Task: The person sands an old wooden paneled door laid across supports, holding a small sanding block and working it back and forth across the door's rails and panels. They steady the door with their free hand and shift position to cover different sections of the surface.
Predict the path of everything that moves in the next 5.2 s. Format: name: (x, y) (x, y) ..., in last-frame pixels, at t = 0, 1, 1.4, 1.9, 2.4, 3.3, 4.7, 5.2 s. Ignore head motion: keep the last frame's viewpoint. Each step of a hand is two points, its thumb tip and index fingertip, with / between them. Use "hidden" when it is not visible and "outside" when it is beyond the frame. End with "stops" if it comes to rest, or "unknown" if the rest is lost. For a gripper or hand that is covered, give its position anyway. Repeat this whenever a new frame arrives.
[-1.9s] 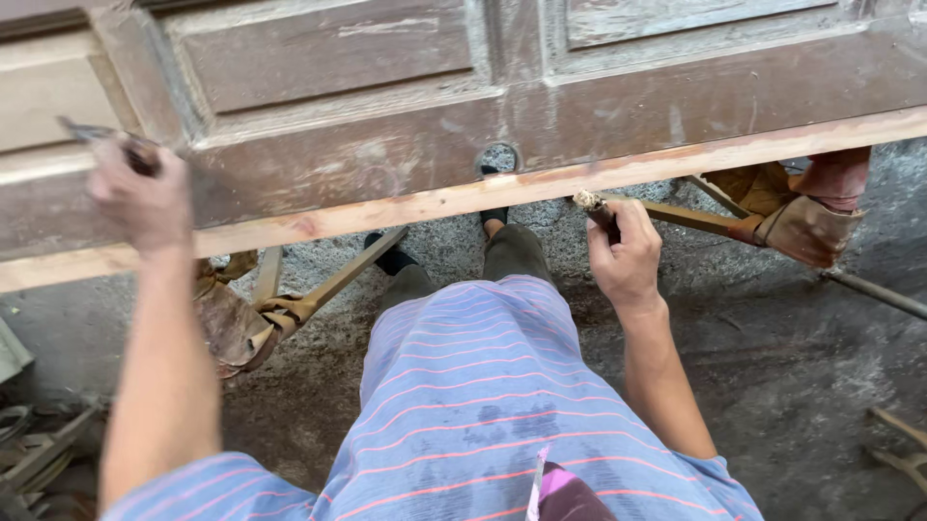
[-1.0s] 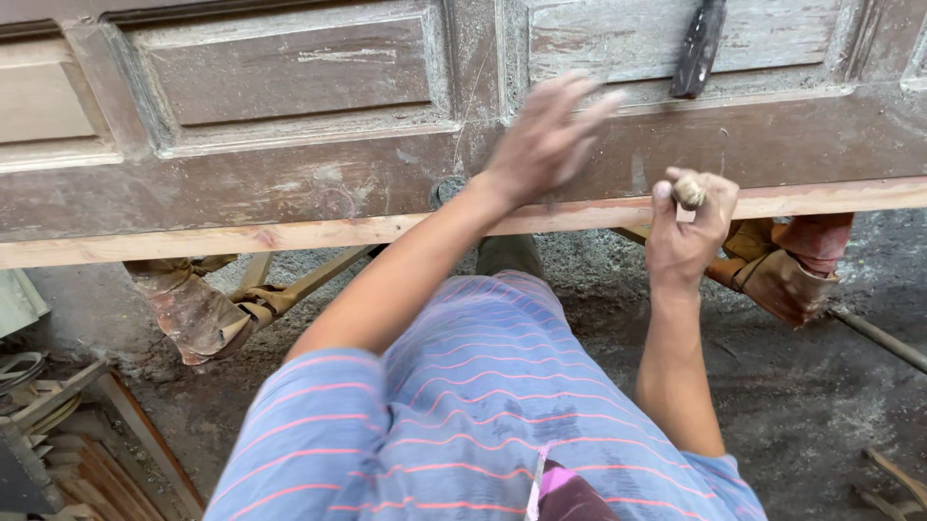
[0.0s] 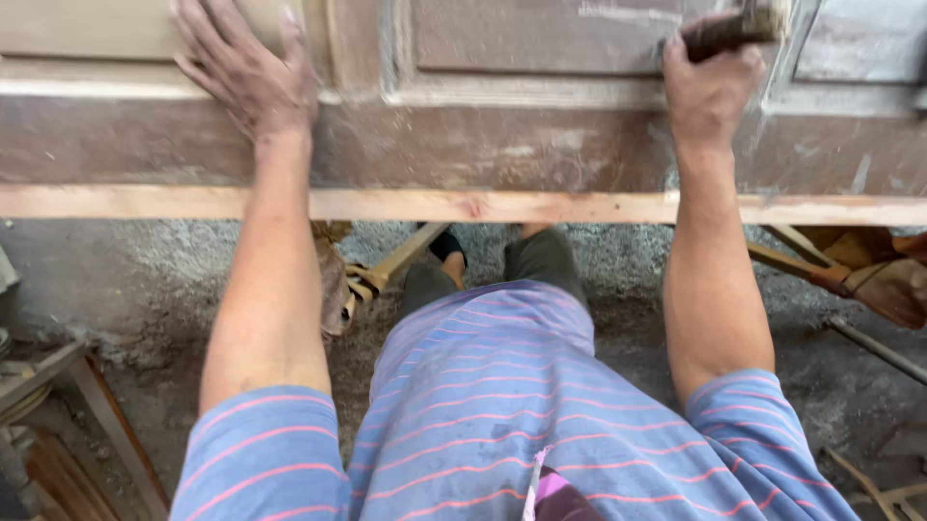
wooden-handled chisel scraper: (721, 35) (700, 54) (734, 60) (644, 54) (561, 47) (703, 69) (623, 44) (559, 61)
left hand: (287, 16)/outside (314, 44)/(235, 10) (312, 44)/(228, 9) (309, 40)/(220, 4) (301, 37)/outside (296, 37)/outside (314, 37)/outside (316, 39)/(230, 1)
right hand: (689, 30)/(718, 22) (648, 36)/(660, 38) (650, 37)/(648, 54) (636, 26)/(639, 43) (579, 30)/(595, 55) (625, 53)/(628, 60) (614, 20)/(635, 39) (544, 60)/(556, 68)

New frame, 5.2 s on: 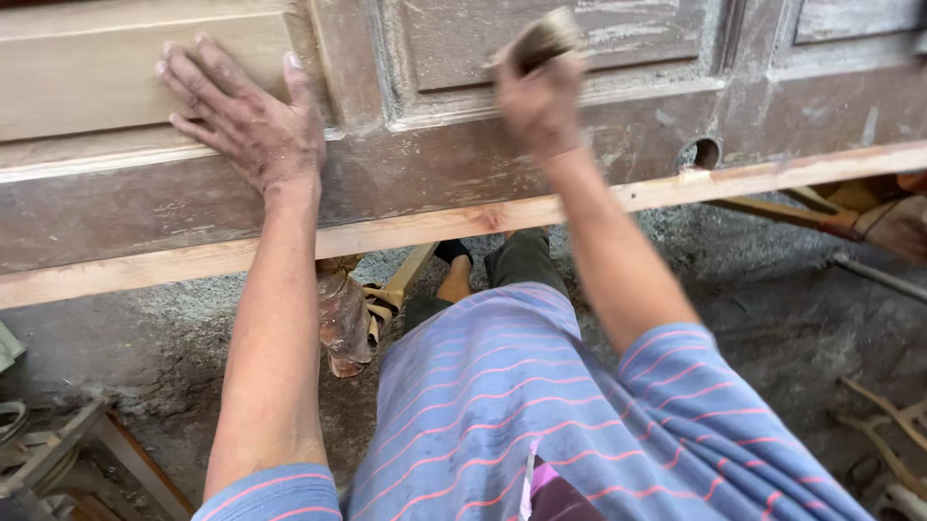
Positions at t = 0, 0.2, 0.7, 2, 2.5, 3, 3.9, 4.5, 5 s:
wooden-handled chisel scraper: (536, 45) (700, 35) (721, 35) (540, 51) (682, 18) (720, 14) (516, 204) (359, 110) (411, 76)
left hand: (285, 60)/(191, 35) (282, 65)/(183, 41) (270, 62)/(173, 39) (274, 65)/(179, 36) (278, 69)/(184, 44) (293, 71)/(202, 51) (547, 205)/(518, 155) (385, 102)/(372, 99) (406, 54)/(415, 61)
right hand: (521, 47)/(533, 52) (661, 18)/(675, 8) (665, 30)/(669, 34) (526, 51)/(532, 53) outside/(584, 14) outside (532, 199)/(524, 184) (614, 59)/(630, 29) (631, 66)/(646, 37)

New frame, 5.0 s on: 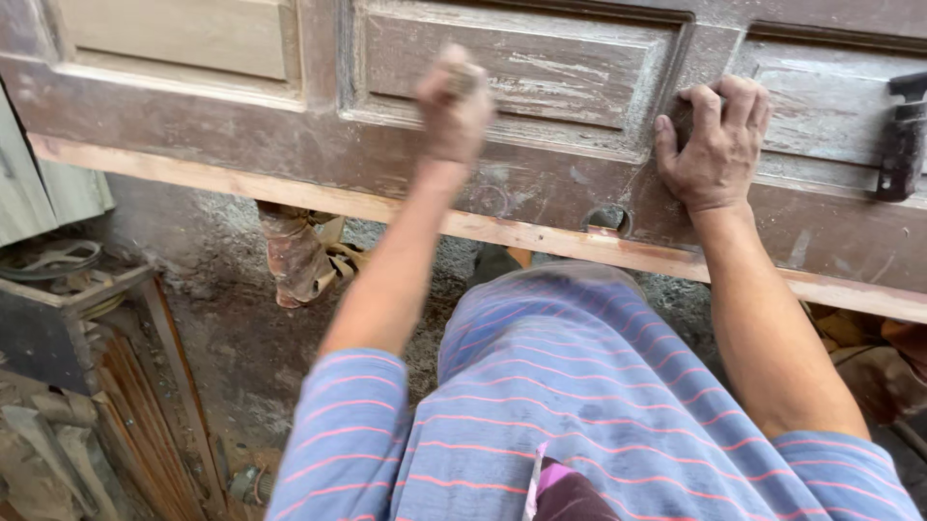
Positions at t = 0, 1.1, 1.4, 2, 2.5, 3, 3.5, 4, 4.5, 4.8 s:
wooden-handled chisel scraper: (458, 80) (439, 72) (378, 58) (544, 63) (356, 49) (499, 87) (491, 64) (383, 47) (577, 73) (459, 56)
left hand: (459, 59)/(464, 67) (504, 76)/(501, 88) (457, 44)/(450, 53) (529, 54)/(523, 59) (436, 39)/(443, 58) (541, 89)/(536, 97) (504, 42)/(502, 63) (551, 44)/(527, 40) (551, 38)/(532, 37) (504, 44)/(478, 34)
right hand: (671, 128)/(691, 104) (654, 140)/(675, 114) (653, 140)/(678, 116) (667, 142)/(687, 116) (669, 138)/(690, 113) (686, 138)/(707, 106) (669, 135)/(690, 107) (659, 137)/(682, 112) (649, 130)/(677, 105) (653, 140)/(677, 115)

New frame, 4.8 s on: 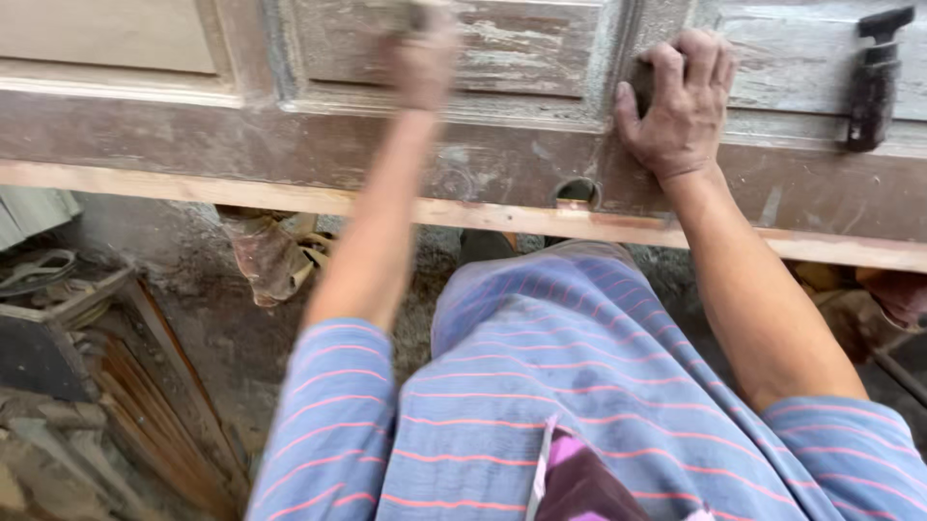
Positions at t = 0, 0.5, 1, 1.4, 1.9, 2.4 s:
wooden-handled chisel scraper: (414, 17) (428, 16) (437, 16) (354, 78) (542, 140) (581, 23)
left hand: outside (431, 0)/(431, 9) outside/(447, 4) (383, 58)/(376, 60) (521, 115)/(518, 119) (302, 62)/(239, 68)
right hand: (628, 92)/(651, 63) (634, 94)/(657, 68) (641, 88)/(666, 59) (649, 66)/(677, 33) (546, 158)/(558, 122) (569, 33)/(551, 9)

